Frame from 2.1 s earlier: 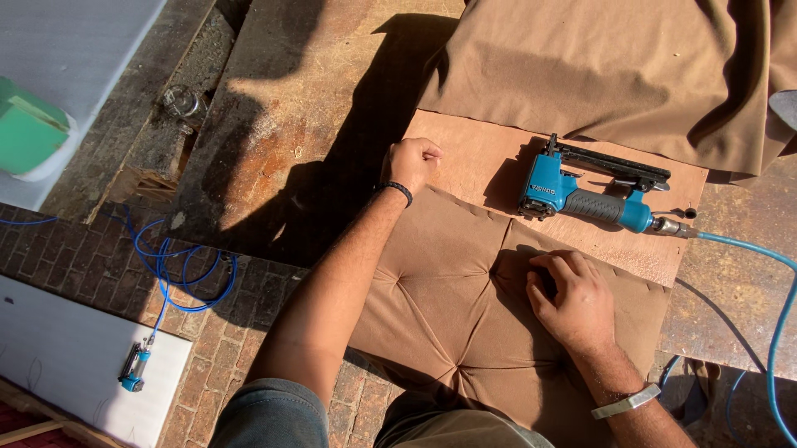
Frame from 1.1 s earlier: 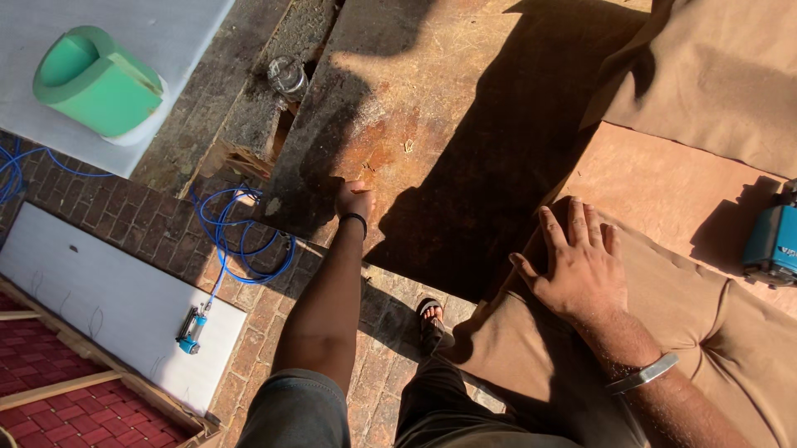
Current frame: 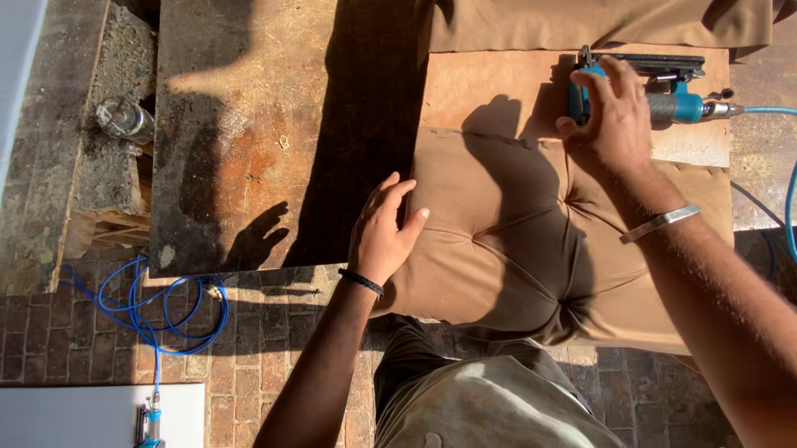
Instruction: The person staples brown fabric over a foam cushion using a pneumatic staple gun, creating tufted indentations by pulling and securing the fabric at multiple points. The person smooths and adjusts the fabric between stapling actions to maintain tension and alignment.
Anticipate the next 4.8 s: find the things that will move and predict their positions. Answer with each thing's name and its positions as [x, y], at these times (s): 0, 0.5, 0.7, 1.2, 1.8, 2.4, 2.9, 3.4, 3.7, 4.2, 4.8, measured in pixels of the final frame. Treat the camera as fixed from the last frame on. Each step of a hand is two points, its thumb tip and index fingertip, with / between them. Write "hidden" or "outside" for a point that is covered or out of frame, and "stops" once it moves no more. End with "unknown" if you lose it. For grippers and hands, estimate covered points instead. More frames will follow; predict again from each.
blue pneumatic staple gun: [635, 91] [647, 82] [709, 73] [679, 149] [733, 178] [733, 178] [733, 178] [693, 152] [651, 145] [634, 262] [603, 264]
wooden frame with brown tufted cushion: [567, 187] [567, 187] [567, 187] [567, 187] [566, 214] [563, 205] [559, 198] [546, 189] [541, 181] [541, 187] [553, 199]
left hand: [424, 211]/[406, 180] [531, 222]/[499, 177] [527, 237]/[497, 196] [509, 234]/[483, 193] [634, 240]/[617, 188] [608, 239]/[601, 199] [599, 252]/[585, 216] [590, 268]/[581, 222] [583, 278]/[574, 222] [578, 281]/[572, 220] [582, 303]/[577, 222]
right hand: [550, 127]/[565, 79] [642, 113]/[653, 69] [700, 105]/[714, 80] [640, 167]/[663, 140] [656, 344]/[656, 345] [647, 250]/[613, 254] [617, 252]/[588, 257] [625, 182]/[637, 155] [609, 182]/[626, 130] [636, 283]/[625, 262] [622, 287]/[616, 269]

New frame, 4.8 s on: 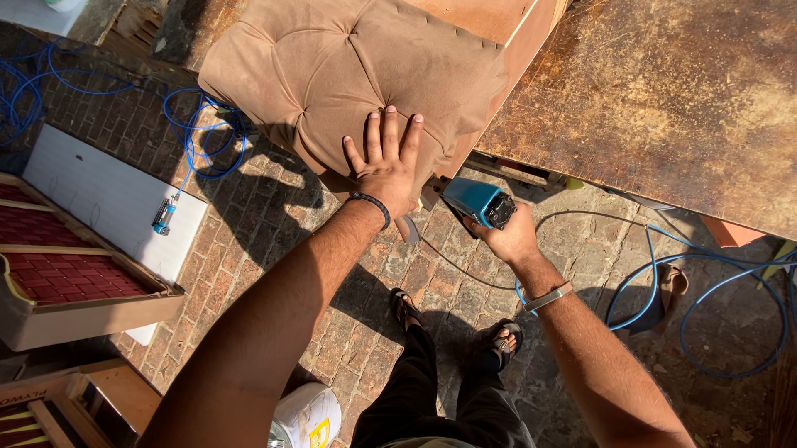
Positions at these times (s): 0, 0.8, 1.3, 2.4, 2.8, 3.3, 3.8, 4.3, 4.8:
blue pneumatic staple gun: [479, 207] [497, 192] [536, 139] [695, 143] stops
wooden frame with brown tufted cushion: [361, 60] [361, 60] [362, 37] [466, 103] [547, 129] [561, 154] [529, 189] [520, 171] [539, 146]
left hand: [409, 208]/[415, 116] [410, 197]/[420, 114] [430, 189]/[437, 121] [352, 179]/[381, 189] [452, 243]/[467, 241] [553, 328]/[620, 333] [534, 354]/[588, 365] [446, 326]/[489, 356] [458, 338]/[505, 364]
right hand: [470, 224]/[479, 210] [482, 208]/[489, 193] [476, 151]/[488, 123] [555, 195]/[563, 172] [559, 313]/[579, 317] [454, 372]/[478, 353] [446, 393]/[487, 366] [449, 382]/[478, 356] [497, 383]/[488, 386]

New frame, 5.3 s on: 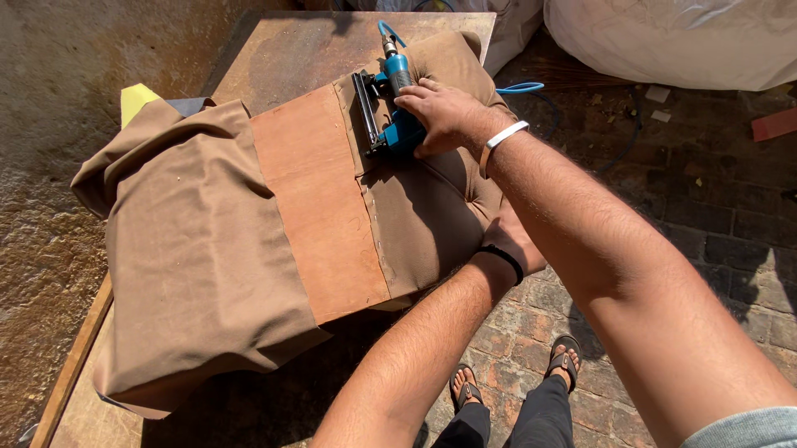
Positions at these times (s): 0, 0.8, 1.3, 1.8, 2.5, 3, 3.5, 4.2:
blue pneumatic staple gun: [390, 109] [393, 161] [647, 248] [555, 304] [557, 297] [563, 299] [542, 297] [548, 294]
wooden frame with brown tufted cushion: [380, 180] [371, 182] [388, 176] [393, 177] [407, 184] [385, 181] stops
left hand: [553, 234]/[553, 220] [544, 247]/[557, 207] [550, 253]/[558, 228] [550, 249]/[553, 232] [543, 264]/[546, 257] [501, 268]/[502, 268] [493, 265]/[482, 266] [504, 256]/[487, 272]
right hand: [418, 153]/[392, 95] [414, 161]/[407, 146] [634, 276]/[652, 259] [552, 324]/[556, 319] [549, 318]/[552, 318] [549, 319]/[553, 317] [532, 321]/[542, 316] [535, 317]/[543, 320]

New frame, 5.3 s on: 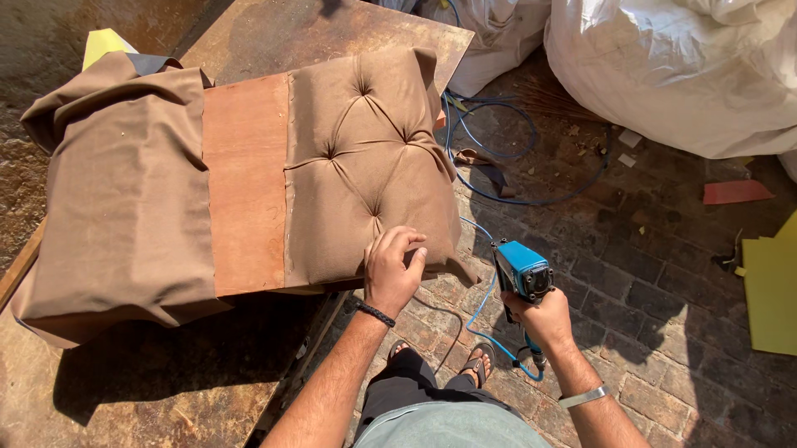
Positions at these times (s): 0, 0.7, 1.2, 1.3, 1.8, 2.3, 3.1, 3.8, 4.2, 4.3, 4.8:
blue pneumatic staple gun: [523, 279] [480, 142] [392, 40] [386, 49] [395, 63] stops
wooden frame with brown tufted cushion: [311, 172] [305, 162] [282, 150] [275, 150] [277, 167] [270, 216] [294, 207] stops
left hand: [423, 252]/[420, 236] [417, 162]/[385, 129] [370, 129]/[330, 110] [364, 129]/[322, 114] [344, 258]/[317, 288] [293, 357]/[289, 371] [363, 231]/[363, 219] [366, 232]/[366, 216] [371, 231]/[374, 231] [370, 235]/[374, 232] [393, 237]/[391, 231]
right hand: [505, 297]/[510, 301] [470, 156]/[477, 154] [387, 60]/[377, 34] [383, 74]/[368, 47] [360, 73]/[356, 87] [388, 128]/[390, 147] [410, 227]/[395, 240] [403, 195]/[382, 202] [419, 241]/[414, 227] [416, 246]/[413, 235] [415, 244]/[413, 233]

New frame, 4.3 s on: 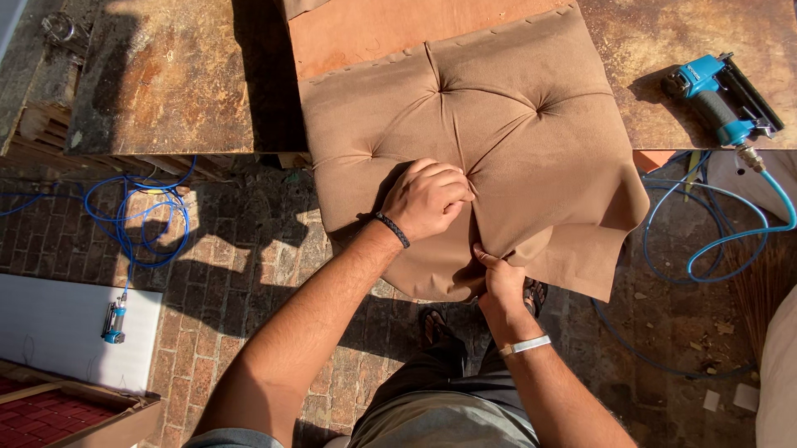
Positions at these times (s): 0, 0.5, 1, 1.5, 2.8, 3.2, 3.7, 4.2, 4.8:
left hand: [459, 196]/[464, 198] [472, 219]/[477, 213] [480, 229]/[502, 220] [483, 235]/[505, 230] [484, 234]/[480, 229] [483, 236]/[480, 233] [489, 259]/[478, 258] stops
right hand: [477, 245]/[490, 235] [480, 243]/[492, 233] [481, 249]/[489, 236] [481, 280]/[487, 266] [490, 279]/[490, 268] [486, 277]/[492, 266] [479, 273]/[482, 262] [488, 271]/[491, 262] [494, 275]/[492, 265]

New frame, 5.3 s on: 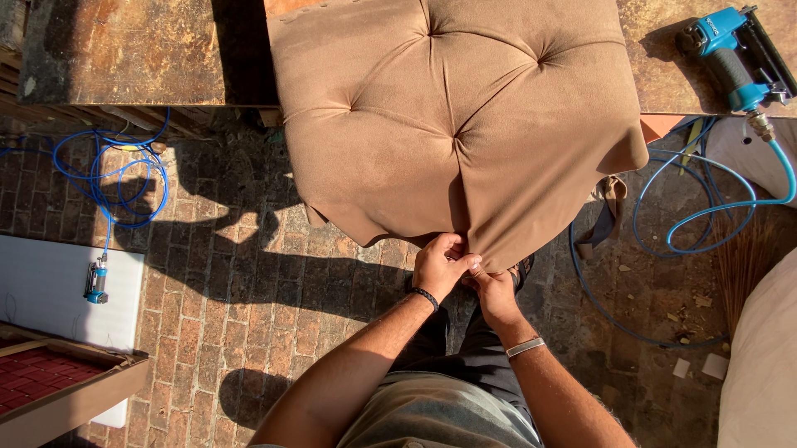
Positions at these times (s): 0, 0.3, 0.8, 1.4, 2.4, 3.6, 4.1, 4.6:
blue pneumatic staple gun: [737, 57] [737, 57] [737, 57] [737, 57] [737, 57] [737, 57] [737, 57] [711, 4]
wooden frame with brown tufted cushion: [446, 67] [445, 67] [447, 60] [443, 41] hidden hidden hidden hidden
left hand: [477, 256]/[462, 243] [475, 253]/[467, 253] [462, 248]/[464, 243] [411, 164]/[414, 169] unknown
right hand: [470, 250]/[462, 250] [474, 252]/[470, 249] [464, 226]/[464, 223] [445, 174]/[443, 171] unknown

